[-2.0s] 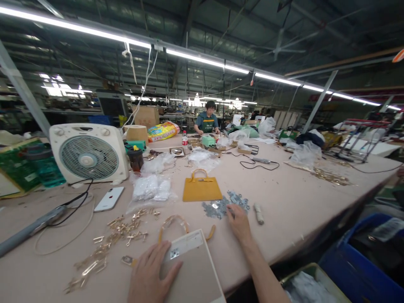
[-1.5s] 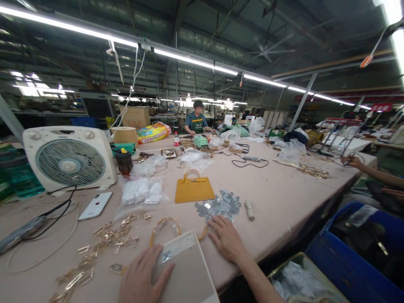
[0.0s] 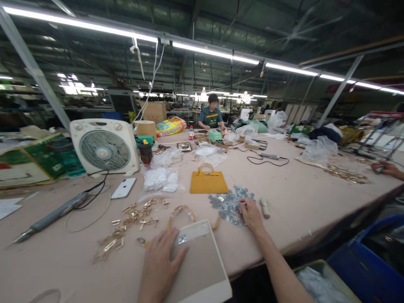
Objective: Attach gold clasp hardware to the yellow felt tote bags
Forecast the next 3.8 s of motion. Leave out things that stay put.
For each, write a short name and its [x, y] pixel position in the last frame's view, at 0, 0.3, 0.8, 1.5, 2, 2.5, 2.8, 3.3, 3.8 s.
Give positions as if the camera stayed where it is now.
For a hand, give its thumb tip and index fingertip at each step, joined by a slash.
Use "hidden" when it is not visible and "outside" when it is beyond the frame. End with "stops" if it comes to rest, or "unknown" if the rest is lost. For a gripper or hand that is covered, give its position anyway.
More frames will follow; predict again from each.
small silver backing plate: [243, 204] [245, 200] [217, 211] [204, 230] [202, 232] [200, 233] [198, 234] [197, 234] [201, 233]
left hand: [180, 249]/[175, 233] [179, 253]/[180, 234] [204, 241]/[200, 237] [202, 238]/[199, 241] [206, 245]/[200, 233] [207, 243]/[201, 232] [206, 244]/[200, 234] [205, 241]/[201, 232] [206, 240]/[204, 230]
right hand: [238, 204]/[236, 206] [246, 205]/[244, 200] [218, 217]/[218, 212] [205, 230]/[205, 229] [205, 232]/[204, 233] [202, 232]/[200, 234] [201, 232]/[198, 234] [201, 232]/[198, 233] [207, 230]/[205, 222]

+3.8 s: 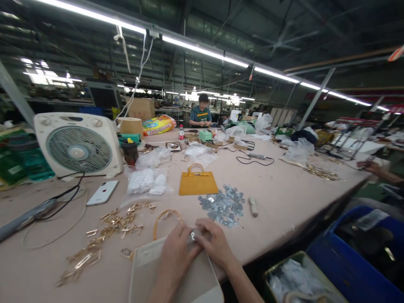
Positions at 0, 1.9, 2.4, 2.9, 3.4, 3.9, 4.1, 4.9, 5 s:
beige-backed bag panel with yellow handle: [174, 278] [170, 296] outside [169, 299] outside outside outside [169, 295] [174, 290]
small silver backing plate: hidden [220, 200] [168, 241] [161, 245] [148, 258] [146, 262] [146, 264] [149, 260] [149, 260]
left hand: [198, 243]/[196, 233] [140, 281]/[138, 270] [135, 277]/[135, 277] [143, 281]/[138, 268] [144, 281]/[138, 267] [142, 280]/[135, 272] [140, 280]/[133, 273] [145, 277]/[136, 262] [146, 274]/[138, 260]
right hand: [200, 233]/[197, 224] [214, 208]/[217, 201] [156, 251]/[154, 251] [142, 263]/[143, 266] [132, 270]/[132, 274] [132, 267]/[132, 271] [133, 267]/[132, 271] [181, 231]/[180, 220] [210, 212]/[212, 203]

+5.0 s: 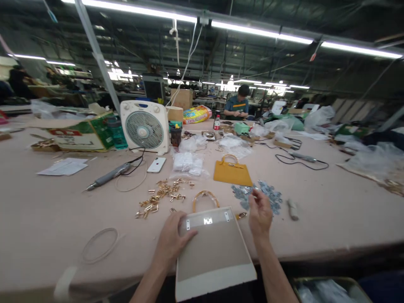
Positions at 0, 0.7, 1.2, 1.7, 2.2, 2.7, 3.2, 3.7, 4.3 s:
short tape-wrapped pressing tool: [293, 210] [294, 222] [296, 229] [237, 203] [236, 203] [234, 210] [243, 214] [235, 213] [236, 207]
left hand: [194, 230]/[188, 217] [192, 230]/[189, 219] [232, 241]/[230, 221] [234, 237]/[233, 222] [234, 234]/[233, 220] [232, 233]/[231, 215] [236, 233]/[229, 213] [235, 234]/[230, 210] [237, 236]/[227, 213]
right hand: [252, 198]/[254, 190] [296, 229]/[297, 220] [298, 231]/[294, 223] [238, 189]/[235, 190] [239, 188]/[235, 192] [227, 204]/[229, 211] [253, 201]/[246, 210] [230, 200]/[228, 212] [234, 191]/[235, 205]

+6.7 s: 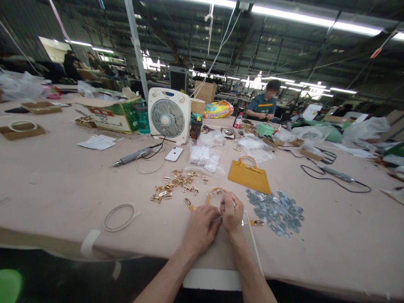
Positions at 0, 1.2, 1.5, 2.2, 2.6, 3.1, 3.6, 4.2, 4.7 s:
short tape-wrapped pressing tool: [229, 210] [240, 210] [230, 214] [220, 206] [220, 210] [231, 213] [220, 209] [221, 210] [226, 213]
left hand: [219, 221]/[223, 216] [225, 232]/[224, 212] [225, 230]/[225, 214] [224, 230]/[221, 214] [224, 229]/[221, 214] [224, 230]/[222, 214] [222, 228]/[221, 214] [221, 227]/[218, 211] [199, 218]/[198, 205]
right hand: [228, 192]/[225, 204] [246, 197]/[240, 210] [235, 197]/[232, 211] [222, 184]/[221, 195] [218, 190]/[217, 201] [232, 199]/[230, 212] [219, 197]/[219, 211] [221, 194]/[219, 209] [228, 194]/[224, 205]

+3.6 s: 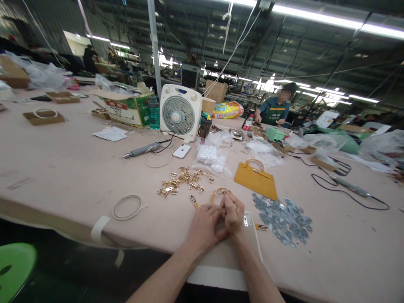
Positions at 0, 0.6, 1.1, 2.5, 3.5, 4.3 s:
beige-backed bag panel with yellow handle: [223, 247] [223, 247] [225, 247] [228, 248] [231, 249] [231, 245]
short tape-wrapped pressing tool: [228, 210] [229, 211] [233, 214] [222, 207] [221, 215] [211, 209]
left hand: [228, 229]/[227, 215] [226, 229]/[225, 212] [205, 217]/[204, 204] [208, 232]/[211, 212] [210, 231]/[209, 205] [209, 230]/[210, 211]
right hand: [227, 198]/[226, 212] [229, 195]/[226, 210] [238, 196]/[232, 207] [230, 193]/[223, 202] [229, 201]/[222, 211] [219, 189]/[212, 197]

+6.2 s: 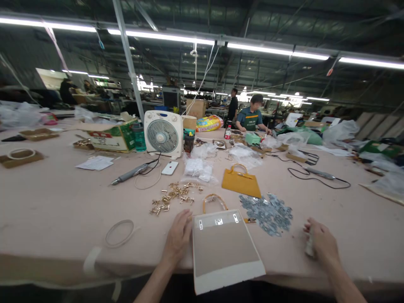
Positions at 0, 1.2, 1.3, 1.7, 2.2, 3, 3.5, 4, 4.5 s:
beige-backed bag panel with yellow handle: [223, 247] [223, 247] [223, 247] [222, 246] [229, 240] stops
strip of white tape: [92, 261] [86, 263] [88, 259] [208, 259] [239, 263] [242, 267] [248, 265] [244, 264] [244, 261]
left hand: [189, 222]/[192, 213] [77, 266]/[78, 275] [90, 263]/[90, 270] [208, 263]/[206, 275] [242, 265]/[248, 269] [245, 264]/[248, 278] [250, 263]/[254, 278] [247, 262]/[251, 276] [246, 262]/[249, 275]

